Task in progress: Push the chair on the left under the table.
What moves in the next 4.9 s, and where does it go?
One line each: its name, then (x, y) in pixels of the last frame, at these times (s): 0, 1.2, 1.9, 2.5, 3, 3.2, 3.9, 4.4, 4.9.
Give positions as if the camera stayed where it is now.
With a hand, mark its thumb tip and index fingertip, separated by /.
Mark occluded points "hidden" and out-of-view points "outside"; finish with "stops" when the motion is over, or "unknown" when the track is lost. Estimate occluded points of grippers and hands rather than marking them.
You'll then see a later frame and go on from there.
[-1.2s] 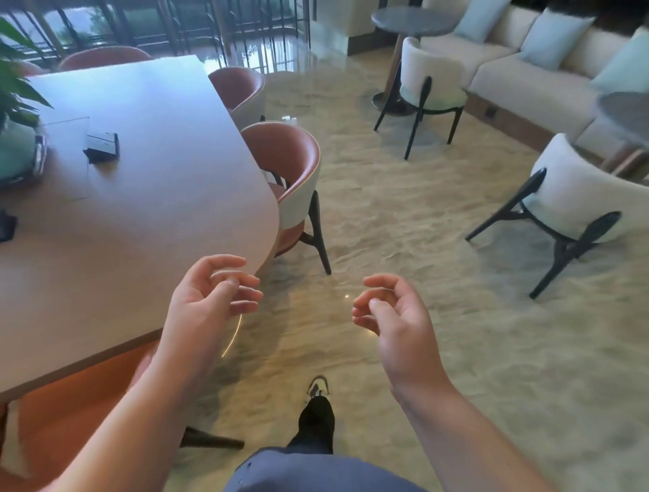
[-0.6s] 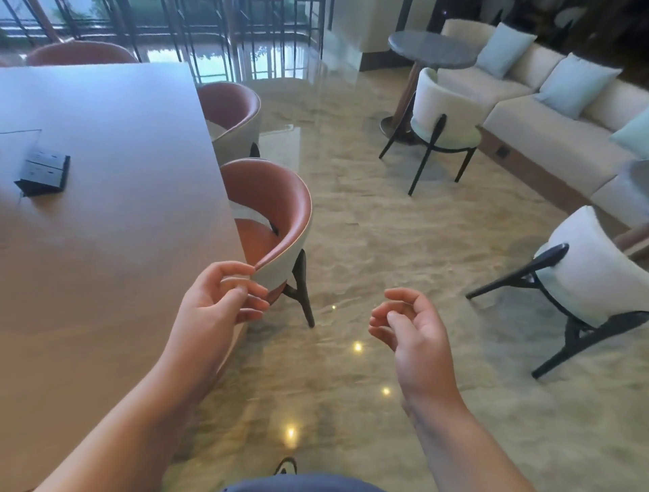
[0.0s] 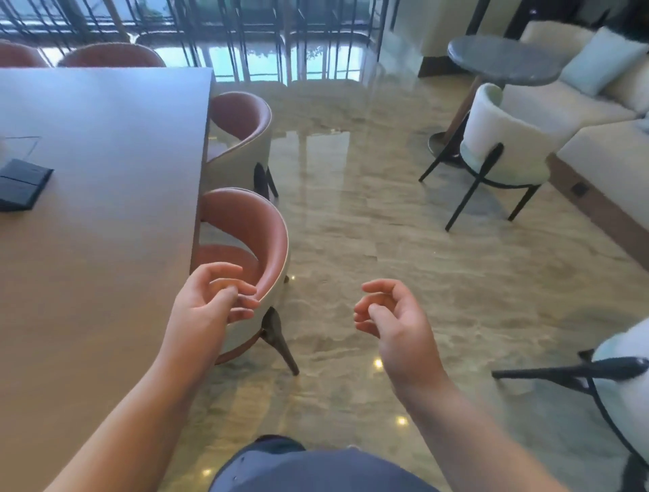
salmon and white curved-back chair: (250, 264) (250, 264) (254, 264) (255, 265) (257, 255) (258, 251) (253, 248) stops
left hand: (231, 289)/(239, 269) (165, 261)/(158, 251) (219, 304)/(216, 343) (222, 320)/(218, 352) (227, 308)/(221, 337) (227, 302)/(220, 330) (220, 291)/(220, 319) (256, 261)/(243, 276) (300, 191)/(294, 185)
right hand: (372, 308)/(362, 291) (230, 175)/(217, 177) (220, 203)/(227, 197) (227, 201)/(225, 198) (228, 191)/(227, 186) (229, 187)/(228, 182) (221, 185)/(224, 183) (245, 172)/(233, 174) (283, 133)/(275, 138)

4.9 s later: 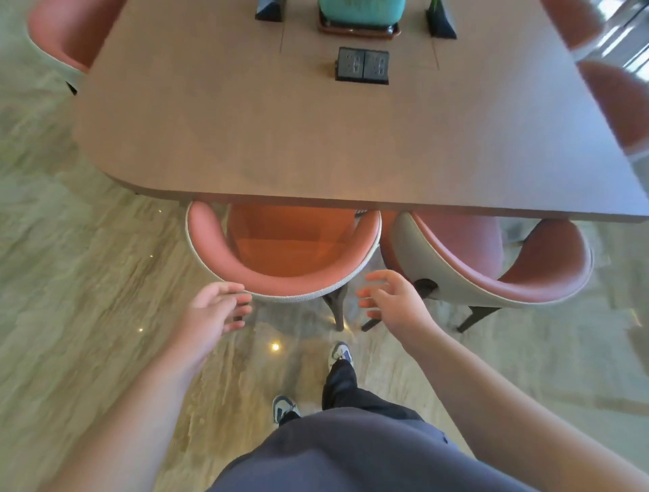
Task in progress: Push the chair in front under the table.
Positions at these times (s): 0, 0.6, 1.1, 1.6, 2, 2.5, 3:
salmon and white curved-back chair: (491, 264) (491, 264) (491, 264) (481, 279) (480, 281) (471, 281) (469, 279)
left hand: (230, 301)/(241, 292) (438, 226)/(450, 221) (450, 237)/(424, 222) (444, 238)/(407, 246) (435, 244)/(409, 244) (424, 244)/(398, 243) (427, 238)/(400, 243)
right hand: (378, 293)/(367, 278) (561, 240)/(549, 226) (604, 245)/(595, 237) (565, 246)/(574, 249) (569, 253)/(574, 251) (560, 253)/(564, 250) (556, 247)/(560, 252)

